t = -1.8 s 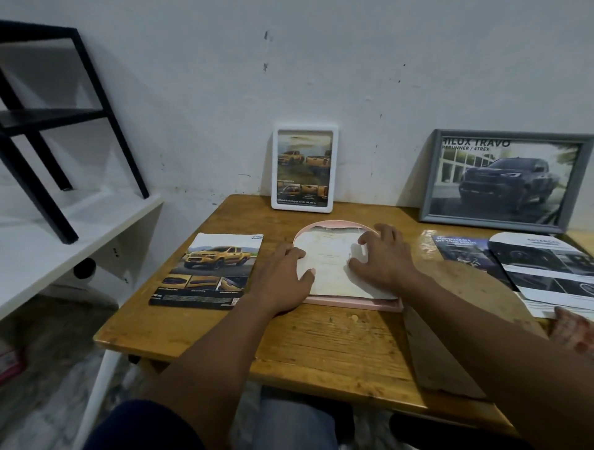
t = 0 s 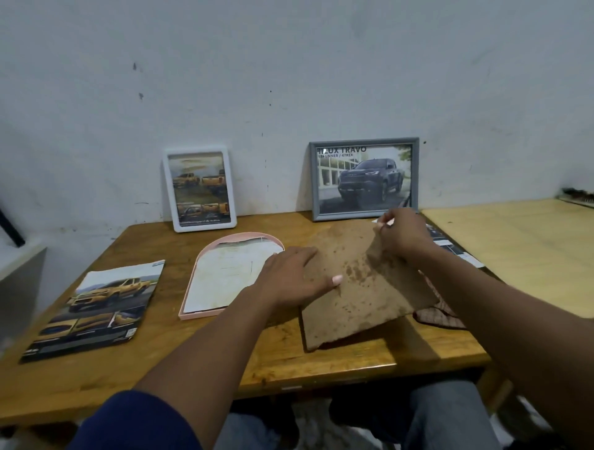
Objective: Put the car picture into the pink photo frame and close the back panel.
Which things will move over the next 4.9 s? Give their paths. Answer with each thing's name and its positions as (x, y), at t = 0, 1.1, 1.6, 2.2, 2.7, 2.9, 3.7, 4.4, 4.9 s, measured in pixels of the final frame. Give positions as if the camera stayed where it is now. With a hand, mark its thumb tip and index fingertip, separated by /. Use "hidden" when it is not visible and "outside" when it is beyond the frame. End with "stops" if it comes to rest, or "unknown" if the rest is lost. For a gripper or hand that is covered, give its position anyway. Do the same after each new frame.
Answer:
pink arched photo frame: (232, 274) (232, 274) (232, 274) (232, 274) (232, 274) (232, 274) (233, 272) (244, 279) (247, 283)
arched brown back panel: (362, 281) (243, 267) (242, 270) (243, 272) (240, 275) (243, 275) (249, 282) stops
left hand: (343, 275)/(318, 248) (224, 267)/(210, 250) (223, 270)/(212, 257) (223, 271)/(215, 257) (224, 272)/(218, 263) (227, 272)/(218, 262) (236, 266)/(224, 249) (235, 263)/(223, 247) (236, 273)/(225, 254)
right hand: (380, 225)/(379, 226) (271, 228)/(275, 225) (265, 237)/(274, 231) (268, 244)/(273, 238) (246, 257)/(259, 251) (248, 259)/(259, 253) (248, 257)/(258, 246) (251, 256)/(257, 238) (253, 265)/(265, 256)

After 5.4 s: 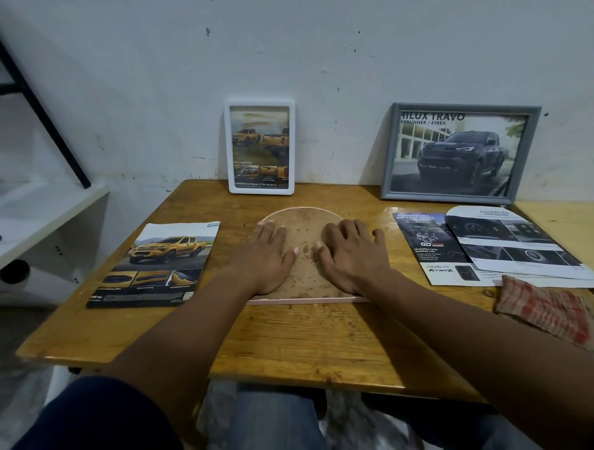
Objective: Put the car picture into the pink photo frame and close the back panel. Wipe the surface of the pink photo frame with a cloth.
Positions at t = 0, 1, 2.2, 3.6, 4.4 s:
pink arched photo frame: (305, 260) (338, 241) (364, 267) (349, 273) (364, 276)
arched brown back panel: (305, 257) (337, 234) hidden hidden hidden
arched dark truck picture: hidden hidden (362, 261) (348, 268) (367, 271)
red checked cloth: (548, 310) (548, 310) (548, 310) (558, 309) (450, 251)
left hand: (296, 246)/(284, 223) (326, 218)/(319, 210) (315, 235)/(312, 247) (452, 300)/(432, 258) (351, 245)/(345, 221)
right hand: (317, 243)/(328, 236) (390, 183)/(380, 184) (391, 243)/(397, 234) (470, 286)/(472, 260) (479, 215)/(449, 232)

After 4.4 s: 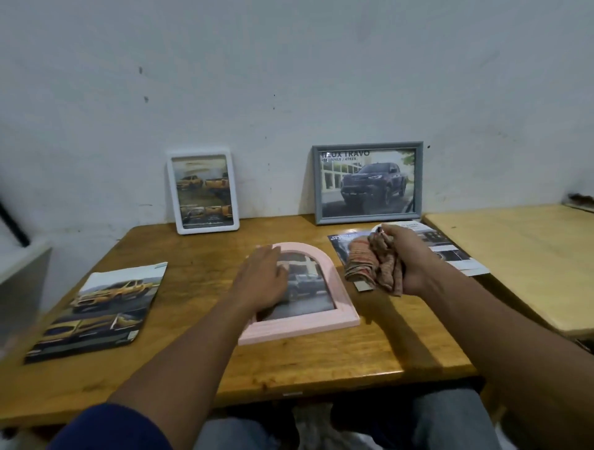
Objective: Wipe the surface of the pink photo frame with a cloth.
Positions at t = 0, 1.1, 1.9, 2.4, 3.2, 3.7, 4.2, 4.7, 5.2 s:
arched dark truck picture: (299, 288) (294, 285) (297, 281) (286, 285) (304, 285) (297, 286) (294, 285) (294, 292) (292, 286)
red checked cloth: (373, 263) (274, 265) (282, 284) (298, 303) (312, 234) (319, 280) (338, 263) (251, 257) (321, 277)
left hand: (285, 267)/(280, 247) (248, 272)/(253, 257) (248, 274)/(253, 261) (249, 271)/(251, 258) (296, 280)/(296, 261) (296, 280)/(297, 262) (269, 265)/(267, 249) (249, 276)/(248, 276) (249, 275)/(246, 275)
right hand: (376, 229)/(359, 246) (256, 280)/(273, 263) (255, 305)/(258, 280) (320, 304)/(294, 308) (314, 232)/(312, 239) (326, 290)/(324, 266) (344, 249)/(337, 257) (270, 266)/(252, 257) (329, 281)/(330, 274)

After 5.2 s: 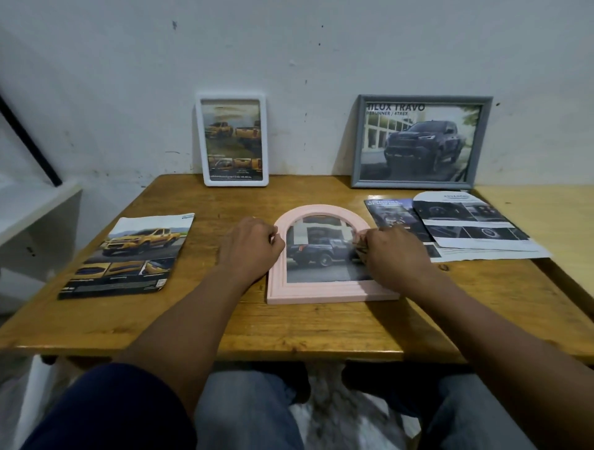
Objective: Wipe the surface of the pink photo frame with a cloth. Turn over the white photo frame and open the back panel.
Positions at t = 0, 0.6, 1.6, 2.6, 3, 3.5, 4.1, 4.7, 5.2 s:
pink arched photo frame: (325, 253) (323, 259) (329, 257) (330, 260) (325, 241) (317, 157) (311, 137) stops
arched dark truck picture: (323, 250) (318, 259) (326, 251) (328, 255) (323, 236) (317, 157) (311, 139) stops
red checked cloth: (360, 243) (275, 218) (325, 300) (456, 278) stops
left hand: (278, 234)/(274, 234) (250, 211)/(258, 201) (285, 228)/(284, 214) (292, 251)/(275, 246) (285, 229)/(270, 220) (280, 158)/(264, 139) (281, 147)/(268, 122) (287, 158)/(272, 131) (213, 149)/(193, 137)
right hand: (366, 249)/(367, 241) (283, 225)/(277, 217) (349, 299)/(320, 292) (369, 255)/(380, 253) (370, 234)/(375, 235) (361, 173)/(370, 163) (348, 153)/(351, 143) (332, 153)/(341, 135) (255, 146)/(257, 132)

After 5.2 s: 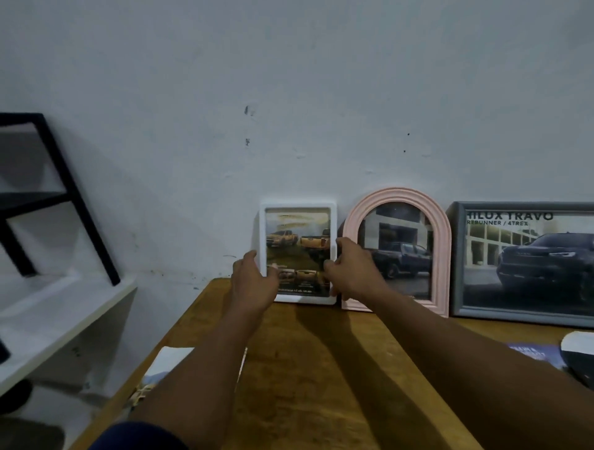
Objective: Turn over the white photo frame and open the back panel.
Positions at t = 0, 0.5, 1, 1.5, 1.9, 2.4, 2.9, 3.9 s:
white photo frame: (298, 251) (294, 263) (337, 314) outside outside outside outside outside
rectangular double-sided car picture: (298, 251) (294, 263) (337, 315) outside hidden hidden hidden hidden
left hand: (275, 263)/(254, 247) (255, 258)/(258, 264) (278, 299)/(289, 307) (489, 439)/outside (426, 344)/(431, 382) (362, 441)/outside (372, 420)/(367, 402) (372, 437)/(366, 405)
right hand: (325, 262)/(328, 244) (322, 270)/(325, 243) (407, 305)/(393, 309) outside (475, 392)/(475, 405) outside/(456, 440) (411, 424)/(407, 387) outside

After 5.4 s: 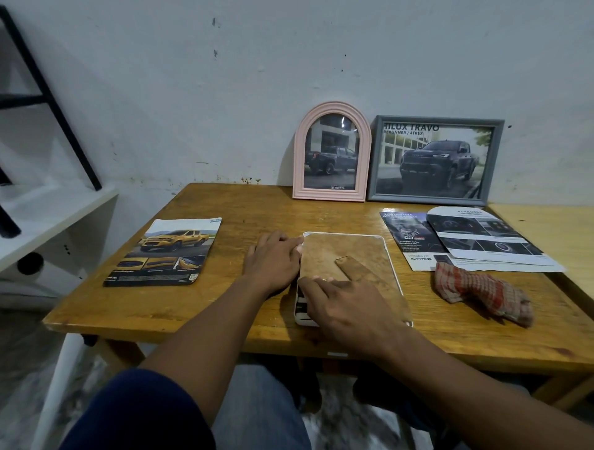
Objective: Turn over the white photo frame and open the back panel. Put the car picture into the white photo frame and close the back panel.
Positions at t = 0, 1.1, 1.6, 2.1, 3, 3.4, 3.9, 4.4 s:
white photo frame: (351, 280) (307, 269) (290, 252) stops
rectangular brown back panel with stand: (353, 276) (384, 203) (397, 168) (411, 177) (396, 236) (395, 238) (416, 249) (416, 249)
rectangular double-sided car picture: hidden (307, 253) (331, 268) (331, 268) (316, 261) (297, 252) (296, 243) (427, 204)
left hand: (298, 243)/(301, 233) (288, 220)/(281, 210) (343, 196)/(348, 191) (353, 203)/(356, 196) (306, 245)/(293, 238) (279, 237)/(269, 224) (283, 238)/(272, 225) (391, 216)/(379, 192)
right hand: (312, 293)/(310, 285) (444, 180)/(432, 167) (464, 186)/(461, 172) (405, 209)/(411, 198) (383, 271)/(384, 247) (359, 251)/(374, 240) (326, 232)/(329, 237) (461, 194)/(457, 207)

